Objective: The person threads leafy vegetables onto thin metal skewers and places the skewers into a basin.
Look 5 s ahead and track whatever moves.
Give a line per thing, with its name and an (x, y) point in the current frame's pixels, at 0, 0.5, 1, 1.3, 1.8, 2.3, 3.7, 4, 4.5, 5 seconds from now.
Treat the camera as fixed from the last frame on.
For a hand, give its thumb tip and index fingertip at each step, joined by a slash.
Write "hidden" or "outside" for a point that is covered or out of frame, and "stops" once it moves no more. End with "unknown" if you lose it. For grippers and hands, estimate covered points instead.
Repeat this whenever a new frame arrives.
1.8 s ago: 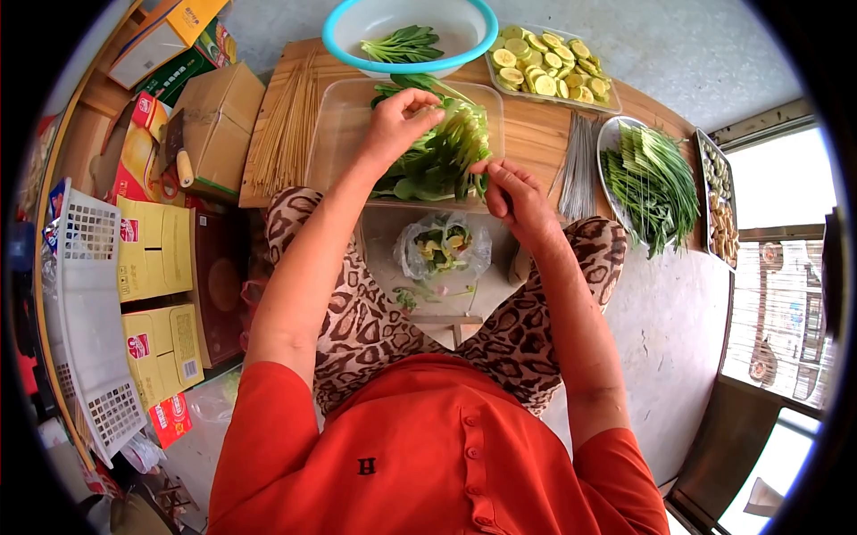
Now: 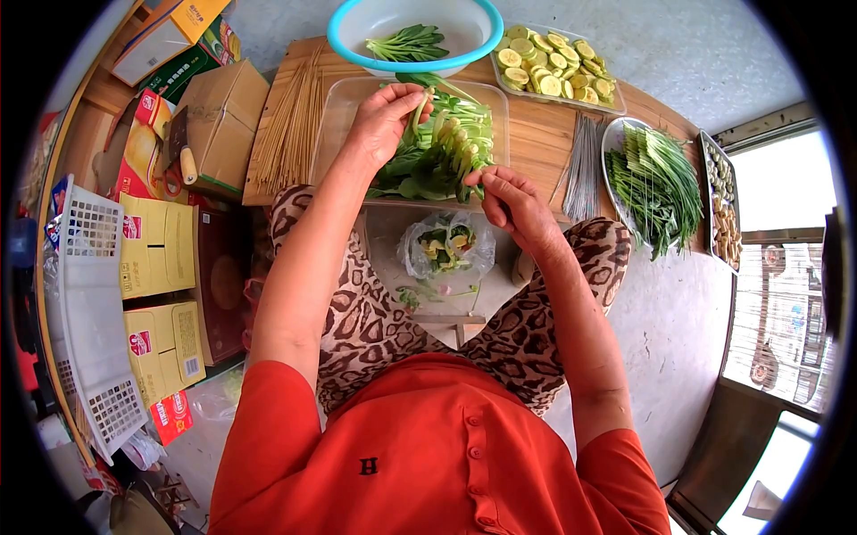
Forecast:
metal skewer of leafy greens: (462, 147) (460, 146) (467, 141) (468, 142) (469, 149) (575, 130) (583, 126) (586, 128) (582, 133) (548, 134)
bok choy stalk: (416, 124) (417, 124) (435, 134) hidden hidden hidden hidden hidden hidden hidden
handful of bok choy: hidden hidden hidden hidden hidden hidden (456, 116) (457, 117) (435, 106) (405, 104)
left hand: (418, 95)/(421, 91) (422, 98)/(422, 92) (444, 111)/(448, 98) (455, 119)/(466, 112) (461, 130)/(471, 126) (430, 88)/(436, 88) (471, 123)/(469, 112) (466, 127)/(462, 112) (446, 105)/(442, 91) (420, 66)/(415, 66)
right hand: (488, 176)/(469, 184) (489, 177)/(471, 185) (501, 169)/(481, 179) (507, 168)/(486, 175) (505, 175)/(485, 184) (601, 156)/(581, 150) (606, 154)/(587, 151) (610, 157)/(589, 153) (605, 160)/(584, 157) (575, 157)/(553, 157)

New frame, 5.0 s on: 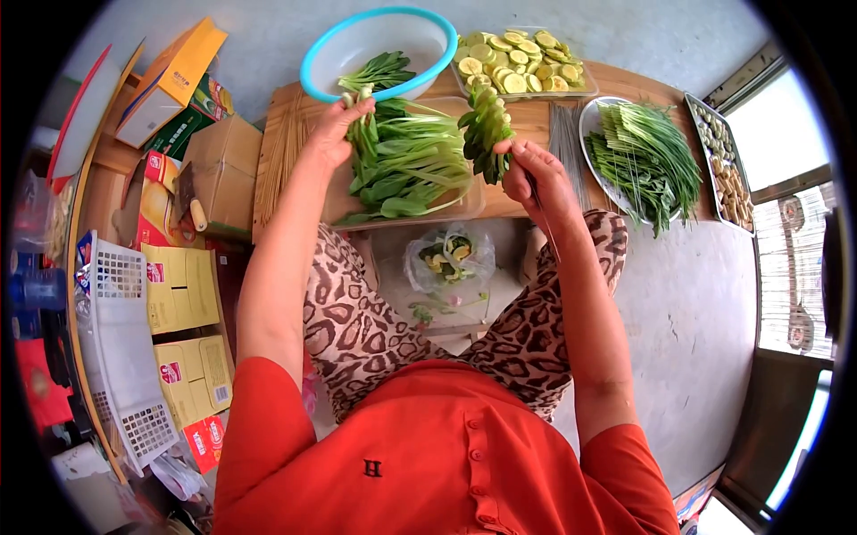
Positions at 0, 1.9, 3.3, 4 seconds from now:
metal skewer of leafy greens: (487, 131) hidden (425, 151) (426, 146)
handful of bok choy: (364, 134) (380, 144) (376, 147) (385, 154)
left hand: (370, 97)/(368, 98) (376, 109)/(383, 107) (382, 115)/(380, 112) (397, 122)/(399, 119)

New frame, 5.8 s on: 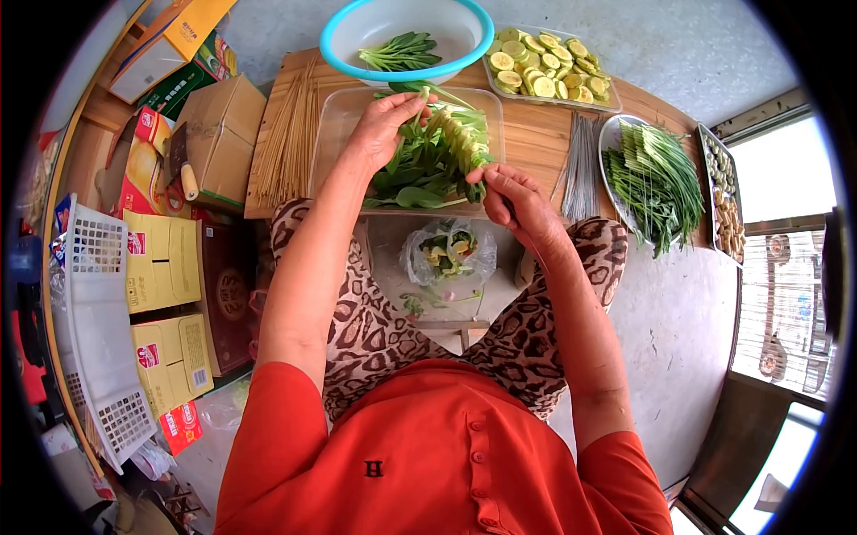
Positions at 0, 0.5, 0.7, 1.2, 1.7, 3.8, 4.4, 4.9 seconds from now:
left hand: (422, 100)/(433, 101) (423, 99)/(435, 100) (422, 98)/(434, 100) (426, 101)/(438, 102) (433, 117)/(444, 118) (417, 103)/(423, 98) (416, 101)/(423, 97) unknown

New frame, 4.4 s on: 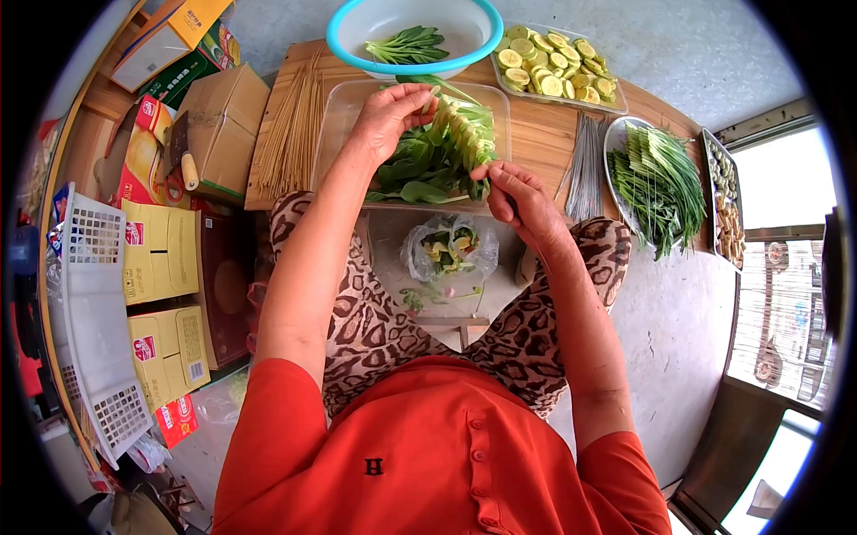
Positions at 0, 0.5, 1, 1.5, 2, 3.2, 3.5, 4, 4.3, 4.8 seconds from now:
metal skewer of leafy greens: hidden hidden hidden (467, 140) (472, 141) (425, 140) (426, 143) (434, 135) stops

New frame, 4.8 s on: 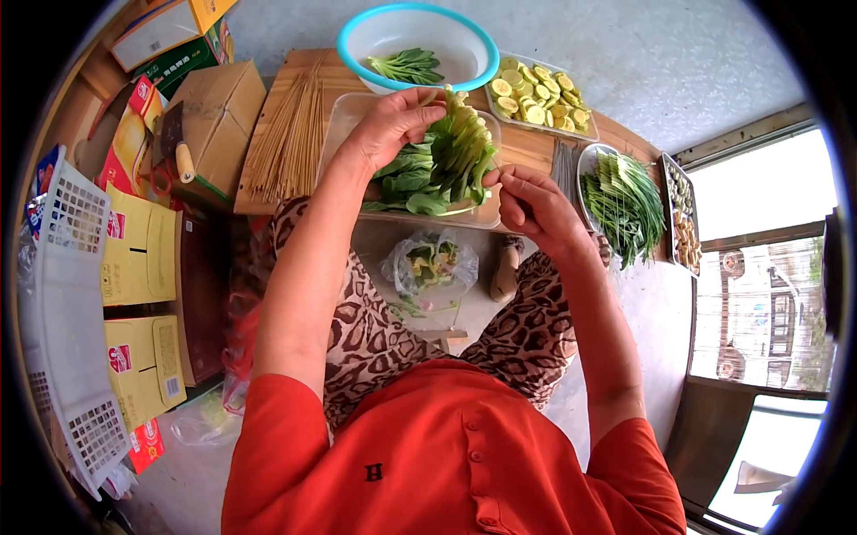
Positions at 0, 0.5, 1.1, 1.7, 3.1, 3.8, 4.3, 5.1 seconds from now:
metal skewer of leafy greens: (463, 148) (450, 151) (454, 45) (427, 53) (425, 65) stops
small pale stem scrap: hidden (423, 97) (376, 91) (378, 83) (454, 281) hidden hidden hidden
left hand: (439, 104)/(445, 97) (424, 104)/(421, 102) (367, 77)/(370, 73) (367, 73)/(374, 70) (453, 270)/(465, 273) (469, 252)/(472, 248) (472, 257)/(479, 250) (483, 185)/(485, 185)
right hand: (509, 178)/(490, 185) (503, 185)/(480, 185) (494, 64)/(477, 58) (432, 57)/(429, 58) (564, 204)/(553, 199) (579, 197)/(575, 199) (557, 211)/(557, 213) (518, 263)/(514, 271)

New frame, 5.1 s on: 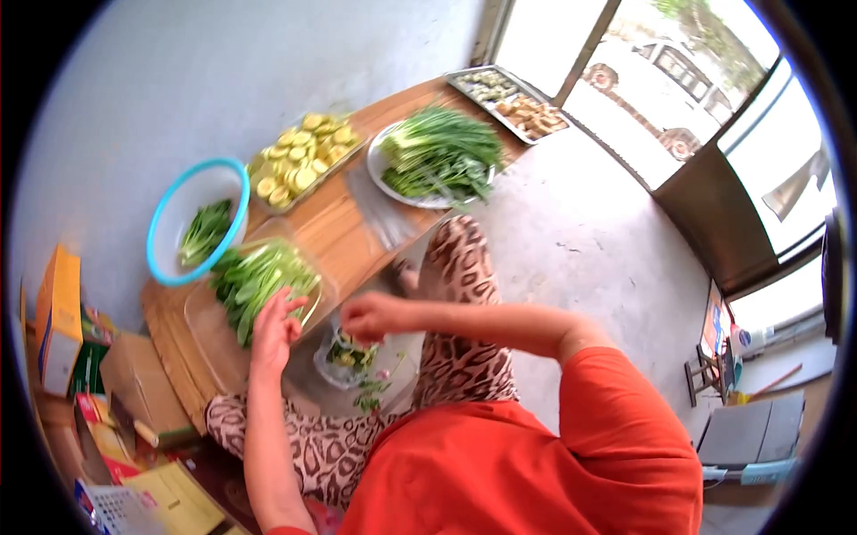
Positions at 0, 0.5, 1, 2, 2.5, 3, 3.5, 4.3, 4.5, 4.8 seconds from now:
bare thin metal skewer: hidden hidden (336, 263) (331, 256) (336, 252) (335, 253) (335, 256) (329, 275) (323, 294) (311, 300)
handful of bok choy: hidden hidden hidden (267, 305) (267, 305) (267, 305) (267, 302) (237, 314) (243, 309) (247, 302)
left hand: (280, 300)/(290, 291) (280, 286)/(287, 281) (242, 289)/(245, 286) (268, 288)/(264, 277) (277, 288)/(269, 276) (281, 294)/(273, 280) (270, 287)/(265, 283) (203, 272)/(211, 267) (210, 271)/(222, 265) (215, 267)/(229, 260)
right hand: (347, 328)/(354, 334) (293, 297)/(290, 306) (314, 219)/(307, 224) (309, 220)/(302, 228) (314, 219)/(308, 226) (315, 221)/(309, 229) (314, 226)/(308, 233) (296, 249)/(291, 260) (286, 271)/(278, 279) (272, 282)/(266, 291)

